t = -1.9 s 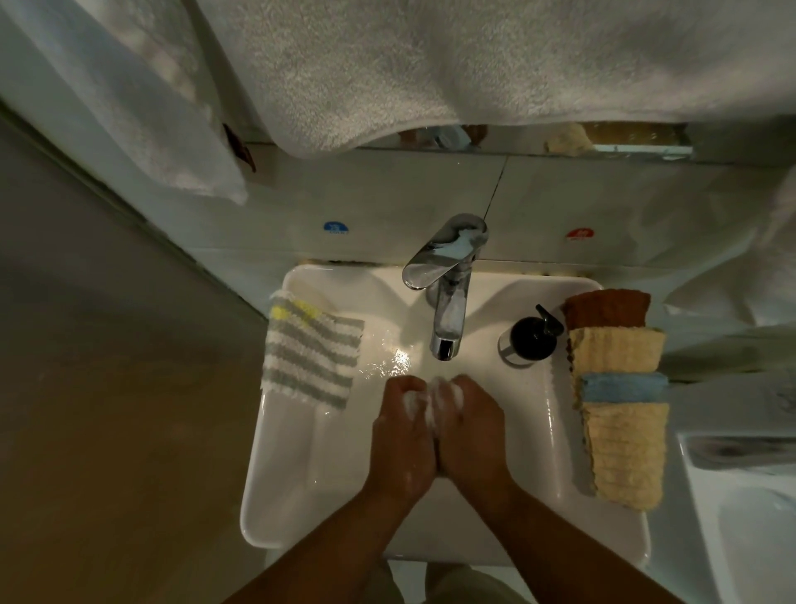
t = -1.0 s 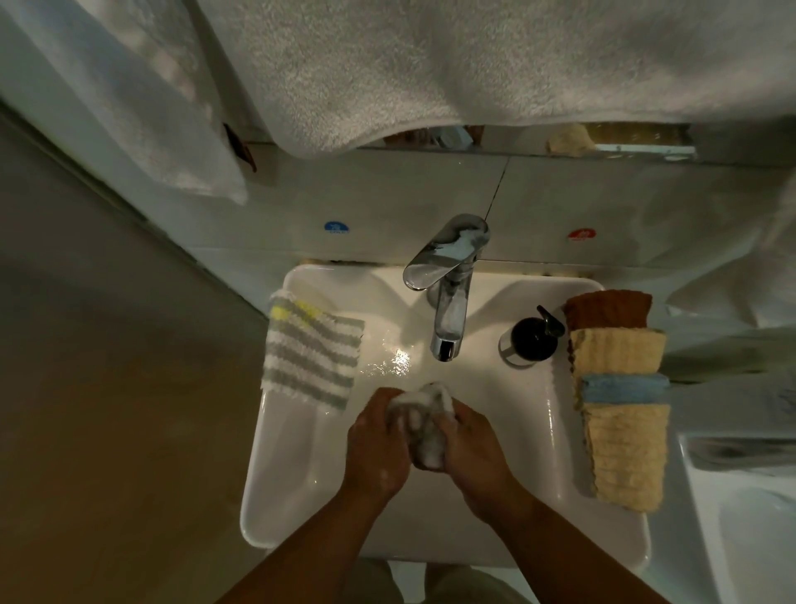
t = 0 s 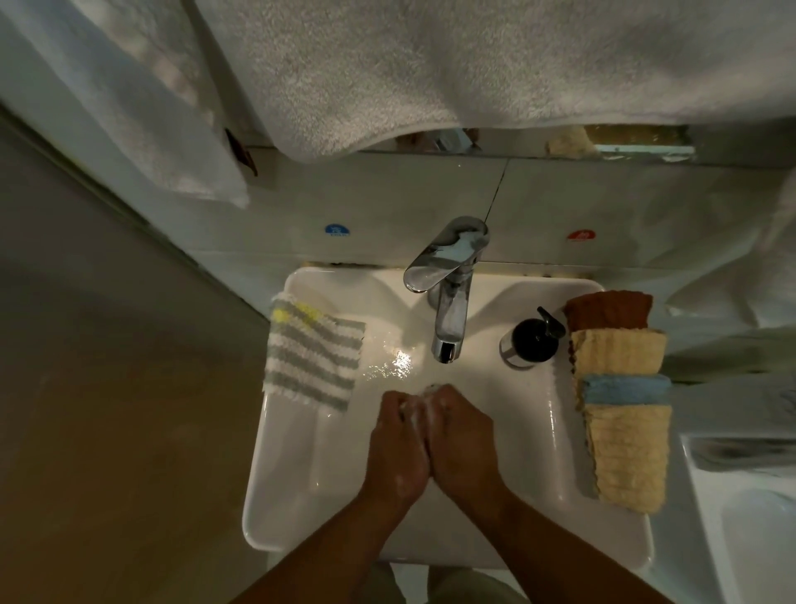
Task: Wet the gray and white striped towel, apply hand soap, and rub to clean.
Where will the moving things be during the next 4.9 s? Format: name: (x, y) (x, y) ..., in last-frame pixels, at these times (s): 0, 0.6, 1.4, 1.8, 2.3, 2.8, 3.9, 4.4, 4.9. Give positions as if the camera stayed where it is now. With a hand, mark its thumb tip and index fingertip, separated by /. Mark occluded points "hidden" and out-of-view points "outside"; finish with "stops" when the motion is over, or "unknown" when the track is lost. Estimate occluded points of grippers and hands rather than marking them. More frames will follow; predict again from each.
gray and white striped towel: (420, 413) (423, 411) (426, 422) (424, 423) (419, 431) (447, 422) (421, 412) (437, 422) (447, 421)
left hand: (414, 398)/(419, 407) (420, 387)/(419, 395) (415, 393)/(420, 408) (416, 385)/(419, 404) (409, 382)/(420, 404) (437, 404)/(452, 430) (413, 391)/(420, 415) (428, 409)/(446, 430) (459, 403)/(464, 427)
right hand: (430, 394)/(425, 413) (431, 401)/(429, 407) (426, 405)/(422, 425) (431, 405)/(422, 416) (424, 407)/(419, 421) (451, 373)/(451, 398) (425, 401)/(427, 415) (437, 376)/(441, 396) (454, 384)/(453, 408)

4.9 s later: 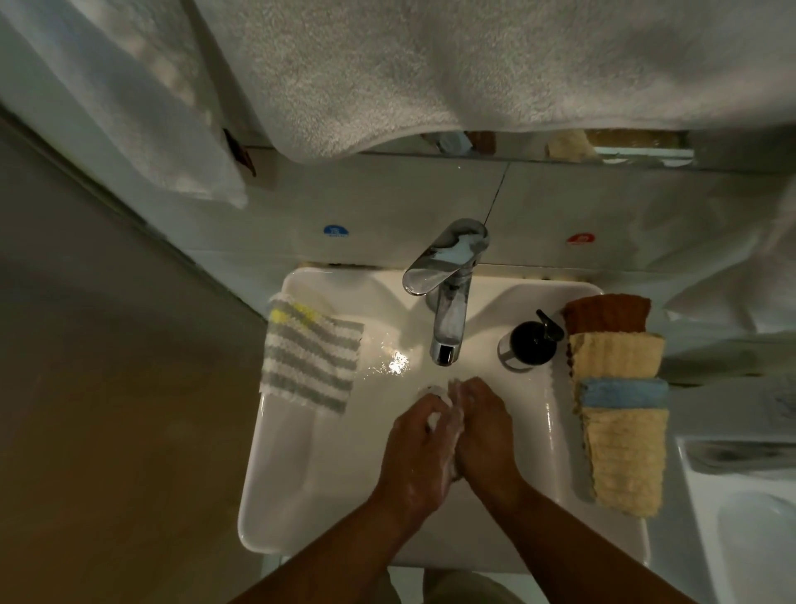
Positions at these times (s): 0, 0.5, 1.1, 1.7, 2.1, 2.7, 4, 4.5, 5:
gray and white striped towel: (445, 423) (436, 428) (437, 426) (437, 417) (445, 427) (417, 432) (423, 428) (429, 412) (438, 419)
left hand: (457, 406)/(462, 430) (433, 395)/(433, 420) (433, 406)/(448, 426) (443, 395)/(441, 409) (446, 396)/(449, 413) (415, 385)/(419, 398) (409, 385)/(415, 399) (425, 402)/(430, 414) (441, 397)/(444, 415)
right hand: (452, 386)/(451, 410) (426, 408)/(433, 423) (439, 382)/(441, 402) (443, 402)/(443, 409) (453, 384)/(449, 397) (423, 400)/(417, 414) (422, 407)/(424, 414) (449, 369)/(439, 389) (447, 380)/(444, 401)

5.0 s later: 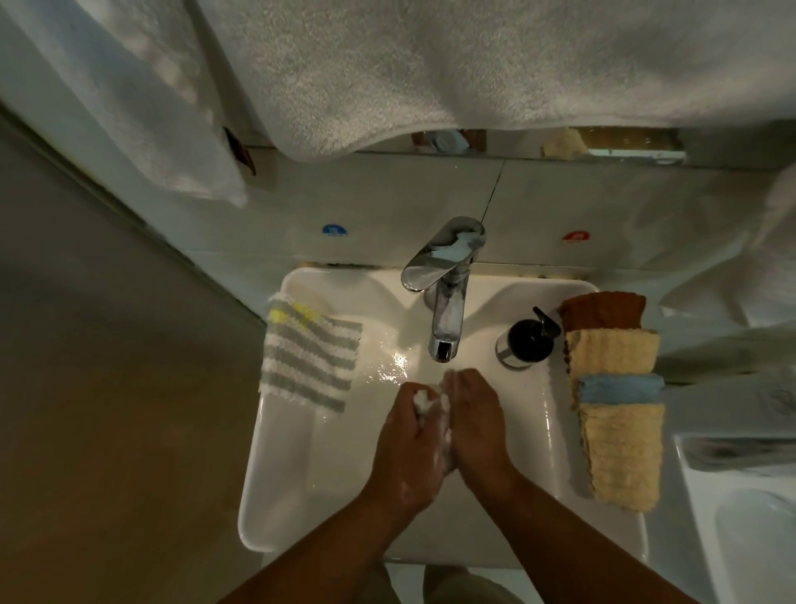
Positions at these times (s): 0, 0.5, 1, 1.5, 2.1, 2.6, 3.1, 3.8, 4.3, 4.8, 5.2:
gray and white striped towel: (437, 416) (423, 424) (376, 396) (376, 352) (380, 386) (415, 421) (434, 417) (429, 395) (405, 414) (427, 409) (425, 416)
left hand: (440, 394)/(443, 411) (425, 407)/(426, 424) (350, 341)/(344, 349) (337, 298)/(334, 309) (350, 328)/(353, 342) (411, 395)/(412, 396) (432, 382)/(427, 397) (424, 379)/(425, 393) (375, 379)/(371, 393) (426, 401)/(427, 392) (408, 417)/(403, 402)
right hand: (445, 378)/(443, 398) (421, 393)/(421, 411) (382, 355)/(391, 339) (397, 282)/(392, 293) (392, 348)/(396, 359) (417, 386)/(415, 397) (443, 388)/(437, 390) (435, 379)/(431, 378) (422, 424)/(426, 394) (440, 389)/(427, 384) (435, 401)/(431, 389)

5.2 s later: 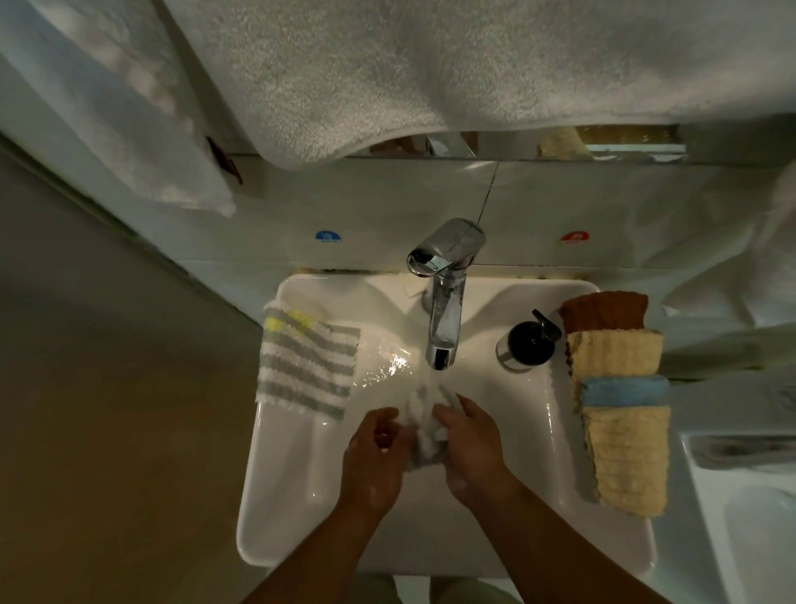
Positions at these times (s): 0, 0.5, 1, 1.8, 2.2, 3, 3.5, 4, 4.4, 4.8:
gray and white striped towel: (425, 423) (421, 432) (420, 417) (407, 393) (424, 412) (418, 423) (412, 414) (413, 420) (420, 412) (422, 417)
left hand: (408, 424)/(403, 409) (414, 396)/(421, 407) (417, 404)/(411, 385) (404, 381)/(412, 388) (424, 401)/(428, 389) (406, 397)/(412, 404) (398, 392)/(405, 403) (402, 394)/(411, 407) (411, 393)/(424, 396) (412, 387)/(418, 411)
right hand: (435, 407)/(431, 395) (413, 399)/(413, 407) (431, 396)/(424, 380) (417, 386)/(407, 392) (449, 370)/(428, 393) (414, 397)/(412, 402) (410, 405)/(408, 403) (410, 405)/(404, 406) (427, 389)/(419, 397) (403, 403)/(412, 411)

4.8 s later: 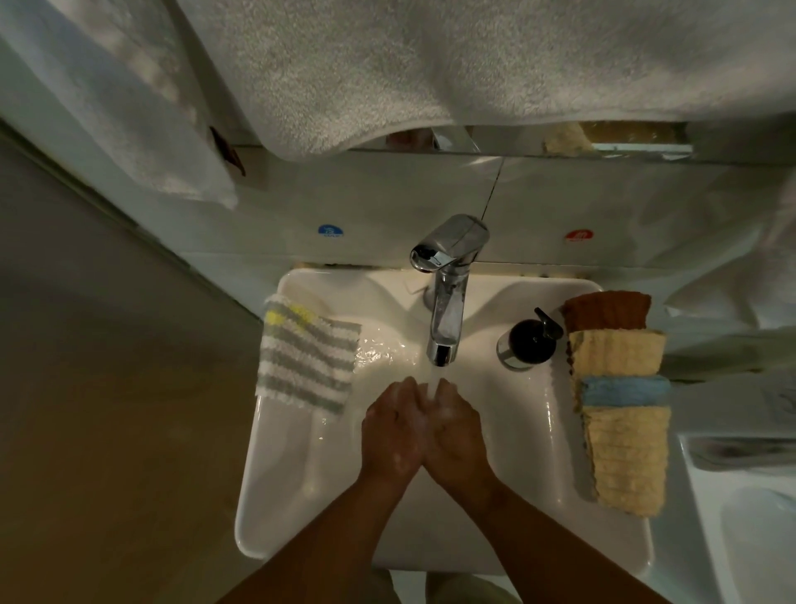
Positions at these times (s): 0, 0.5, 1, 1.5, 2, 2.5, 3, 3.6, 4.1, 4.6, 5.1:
gray and white striped towel: (422, 413) (420, 416) (418, 408) (421, 409) (421, 410) (414, 405) (394, 405) (419, 404) (429, 414) (429, 415) (421, 412)
left hand: (412, 383)/(418, 407) (411, 391)/(415, 392) (421, 395)/(415, 381) (411, 400)/(411, 375) (441, 420)/(437, 419) (410, 391)/(397, 366) (385, 385)/(400, 378) (406, 378)/(415, 393) (420, 387)/(420, 372) (433, 404)/(426, 383) (422, 398)/(422, 381)
right hand: (403, 399)/(412, 407) (418, 403)/(412, 404) (415, 399)/(417, 396) (426, 396)/(422, 386) (408, 394)/(413, 409) (422, 387)/(415, 373) (393, 385)/(392, 379) (416, 394)/(429, 402) (441, 374)/(428, 384) (451, 373)/(435, 397) (437, 380)/(429, 408)

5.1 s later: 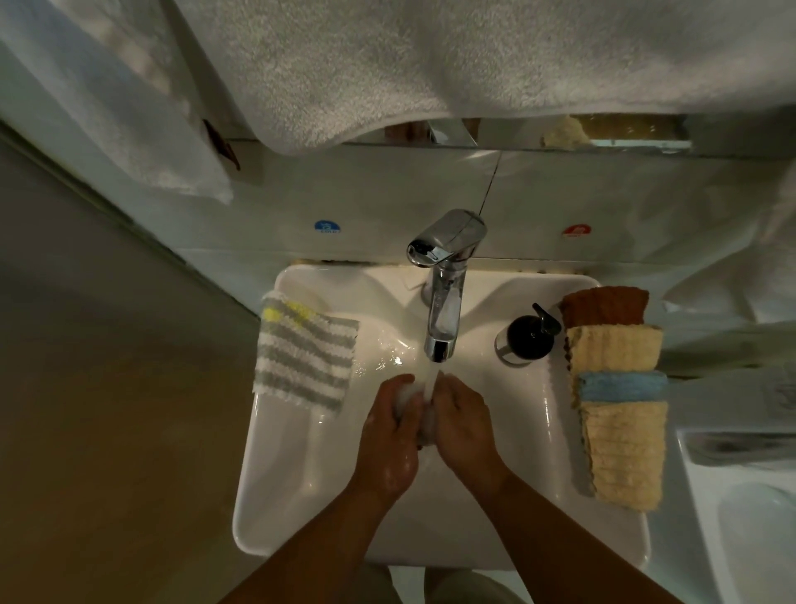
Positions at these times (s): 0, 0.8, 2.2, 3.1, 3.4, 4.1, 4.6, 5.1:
left hand: (420, 394)/(420, 377) (424, 391)/(424, 398) (423, 385)/(422, 395) (404, 384)/(423, 399) (411, 387)/(422, 385) (405, 377)/(416, 371) (409, 383)/(418, 403) (410, 386)/(419, 381)
right hand: (435, 376)/(427, 404) (404, 391)/(409, 405) (427, 388)/(425, 395) (433, 377)/(421, 398) (423, 386)/(414, 388) (420, 376)/(413, 391) (434, 380)/(421, 407) (424, 387)/(416, 388)

